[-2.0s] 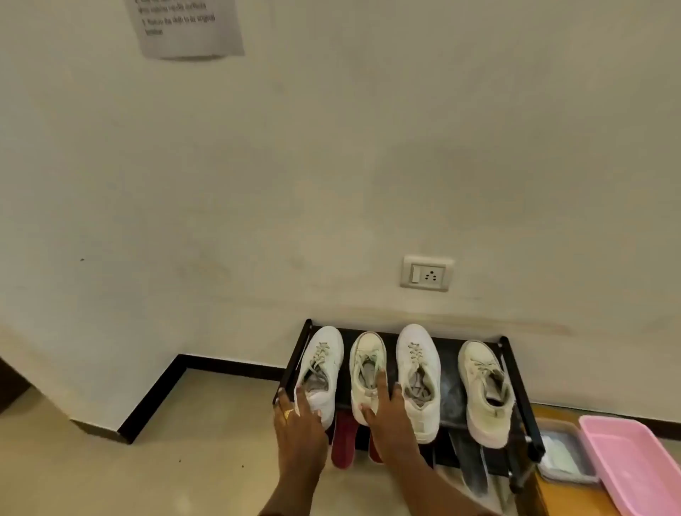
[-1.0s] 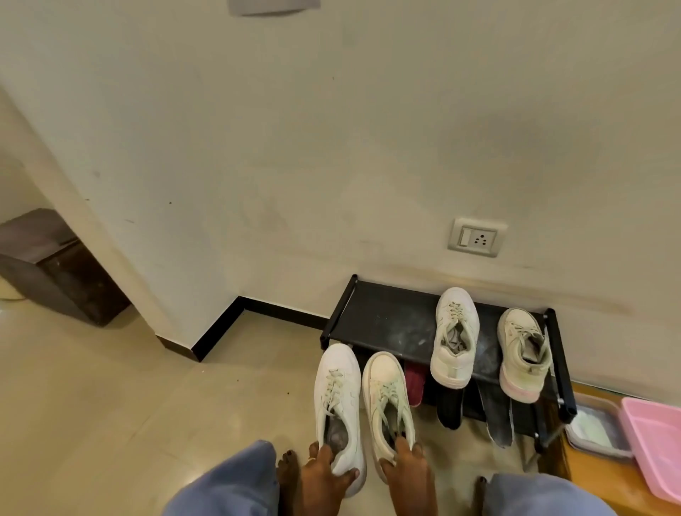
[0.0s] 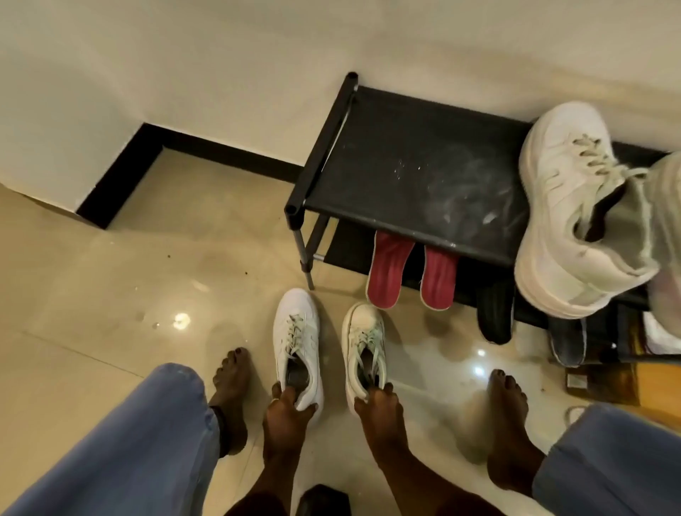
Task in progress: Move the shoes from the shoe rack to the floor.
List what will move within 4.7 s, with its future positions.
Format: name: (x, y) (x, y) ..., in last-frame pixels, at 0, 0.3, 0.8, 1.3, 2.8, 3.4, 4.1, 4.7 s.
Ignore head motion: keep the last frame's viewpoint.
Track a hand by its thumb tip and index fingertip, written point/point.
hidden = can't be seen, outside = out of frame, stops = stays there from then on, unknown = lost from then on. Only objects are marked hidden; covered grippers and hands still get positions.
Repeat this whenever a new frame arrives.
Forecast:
white sneaker: (297, 349) (298, 348) (315, 354) stops
cream sneaker: (364, 354) (355, 339) (366, 350) stops
white sneaker: (580, 207) (580, 207) (580, 207) (589, 200) (463, 497) (416, 366) (420, 365) (441, 380)
cream sneaker: (666, 239) (666, 239) (666, 239) outside outside (487, 383) (488, 388) (523, 422)
red insole: (387, 269) (387, 269) (387, 269) (387, 269) (387, 269) (387, 269) (387, 269) (401, 249)
red insole: (438, 279) (438, 279) (438, 279) (438, 279) (438, 279) (438, 279) (438, 279) (446, 266)
left hand: (319, 406)/(299, 387) (317, 413)/(301, 398) (357, 380)/(343, 375) (643, 302)/(613, 224) outside (427, 435)/(412, 417) (417, 418)/(406, 417) (411, 260)/(385, 250)
right hand: (357, 395)/(366, 390) (352, 389)/(363, 382) (410, 395)/(417, 373) outside outside (464, 415)/(474, 419) (472, 427)/(471, 423) (436, 274)/(453, 275)

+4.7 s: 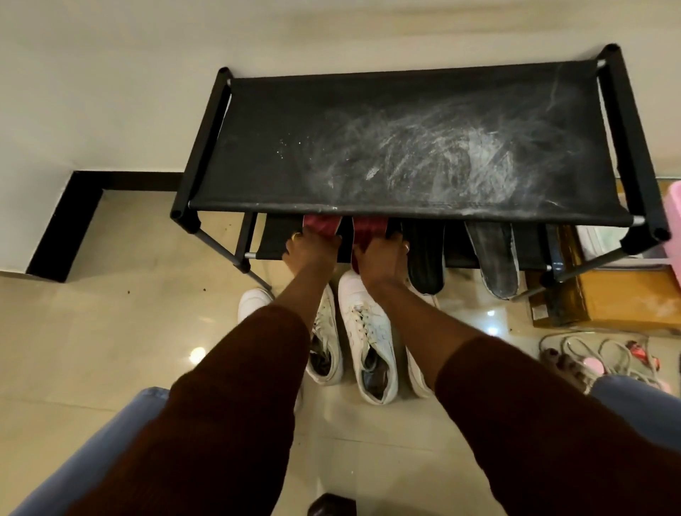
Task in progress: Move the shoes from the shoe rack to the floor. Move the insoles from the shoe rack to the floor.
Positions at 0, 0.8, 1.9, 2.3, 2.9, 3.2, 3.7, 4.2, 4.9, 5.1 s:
red insole: (320, 227) (316, 287) hidden hidden (397, 466) stops
red insole: (369, 232) (357, 260) hidden hidden (414, 437) stops
black insole: (426, 256) (426, 256) (426, 256) (426, 256) (426, 256) (426, 256) (443, 254) (442, 253) (483, 351) (487, 374)
dusty gray-black insole: (495, 259) (495, 259) (495, 259) (495, 259) (495, 259) (495, 259) (494, 235) (488, 238) (540, 359) (540, 379)
left hand: (334, 235)/(310, 231) (353, 316)/(304, 307) unknown
right hand: (359, 241)/(380, 238) (365, 319)/(384, 294) unknown

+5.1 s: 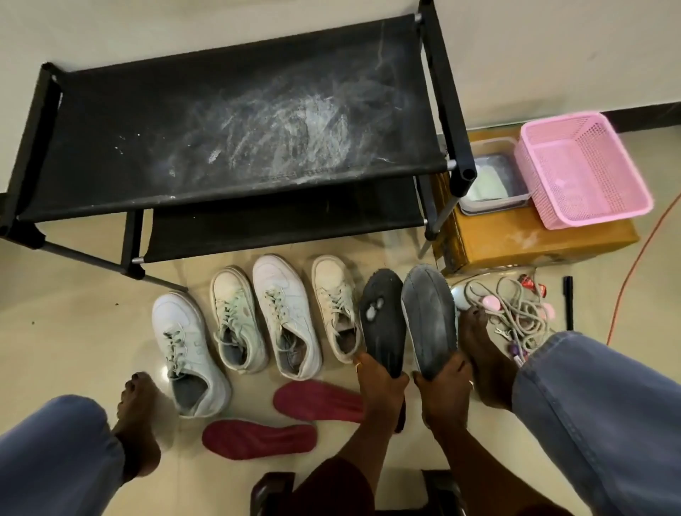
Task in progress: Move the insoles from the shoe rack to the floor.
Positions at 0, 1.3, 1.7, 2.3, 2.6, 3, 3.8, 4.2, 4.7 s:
black insole: (383, 330) (374, 330) (377, 345) stops
dusty gray-black insole: (430, 325) (427, 335) (440, 345) stops
white wet wipe: (485, 184) (485, 184) (485, 184) (485, 184) (485, 184) (476, 172) (504, 169) (526, 175) (467, 300)
left hand: (409, 376)/(374, 351) (398, 367)/(354, 338) (421, 326)/(395, 297) (488, 211)/(489, 191) (481, 212)/(481, 197) (464, 226)/(474, 191) (495, 198)/(491, 183) (498, 198)/(497, 188) (421, 341)/(411, 338)
right hand: (412, 375)/(453, 353) (410, 365)/(438, 352) (452, 332)/(463, 324) (506, 193)/(505, 189) (487, 178)/(498, 175) (494, 167)/(512, 161) (522, 148)/(537, 153) (538, 165)/(529, 169) (464, 304)/(467, 298)

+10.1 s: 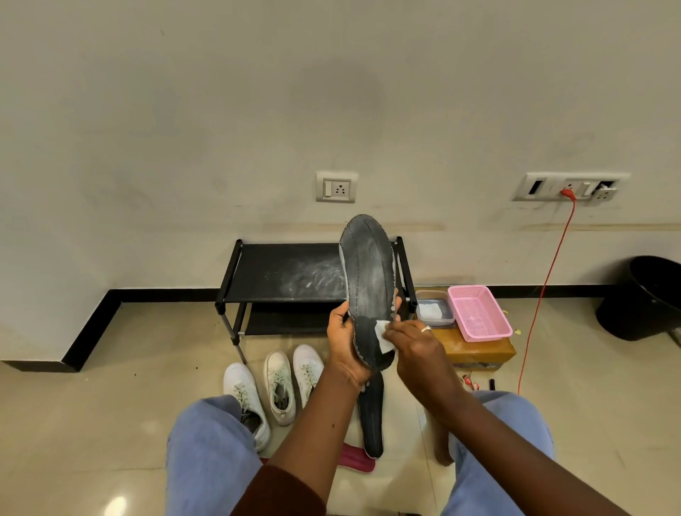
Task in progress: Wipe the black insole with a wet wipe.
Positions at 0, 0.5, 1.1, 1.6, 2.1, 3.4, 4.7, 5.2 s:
dusty gray-black insole: (369, 293) (365, 292) (366, 293) (375, 295) (371, 296) (382, 304) (365, 303) (367, 297)
white wet wipe: (384, 336) (382, 329) (381, 351) (377, 312) (371, 341) (363, 333) (373, 371) (381, 339)
left hand: (355, 299)/(391, 296) (352, 305)/(385, 305) (356, 306)/(386, 304) (363, 311)/(392, 311) (348, 307)/(395, 314) (364, 316)/(402, 323) (345, 298)/(394, 303) (346, 300)/(397, 310)
right hand: (393, 358)/(384, 338) (395, 359)/(386, 330) (388, 365)/(382, 355) (388, 344)/(381, 318) (386, 356)/(375, 340) (378, 346)/(364, 333) (385, 364)/(371, 364) (391, 359)/(384, 340)

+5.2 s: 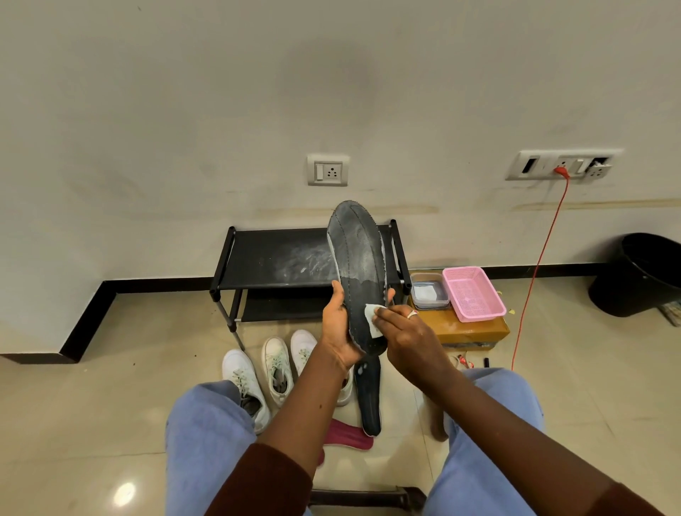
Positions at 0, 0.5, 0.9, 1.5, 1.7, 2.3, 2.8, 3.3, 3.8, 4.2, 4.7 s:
dusty gray-black insole: (359, 278) (359, 280) (372, 285) (365, 290) (363, 285) (366, 288) (375, 292) (377, 293) (378, 301) stops
white wet wipe: (373, 319) (374, 324) (387, 276) (378, 312) (380, 293) (370, 312) (375, 276) (370, 313) (367, 301) (365, 313) (369, 280)
left hand: (337, 282)/(388, 290) (348, 282)/(387, 293) (360, 292)/(391, 297) (355, 291)/(386, 300) (366, 299)/(388, 305) (365, 312)/(388, 313) (368, 318)/(388, 310) (367, 316)/(388, 313) (358, 298)/(385, 301) (348, 293)/(385, 306) (351, 294)/(385, 301)
right hand: (384, 339)/(376, 319) (388, 346)/(377, 326) (392, 290)/(386, 263) (388, 352)/(381, 324) (387, 320)/(382, 294) (376, 346)/(370, 325) (381, 290)/(377, 265) (375, 324)/(370, 301) (375, 305)/(365, 285) (369, 314)/(358, 285) (370, 298)/(360, 267)

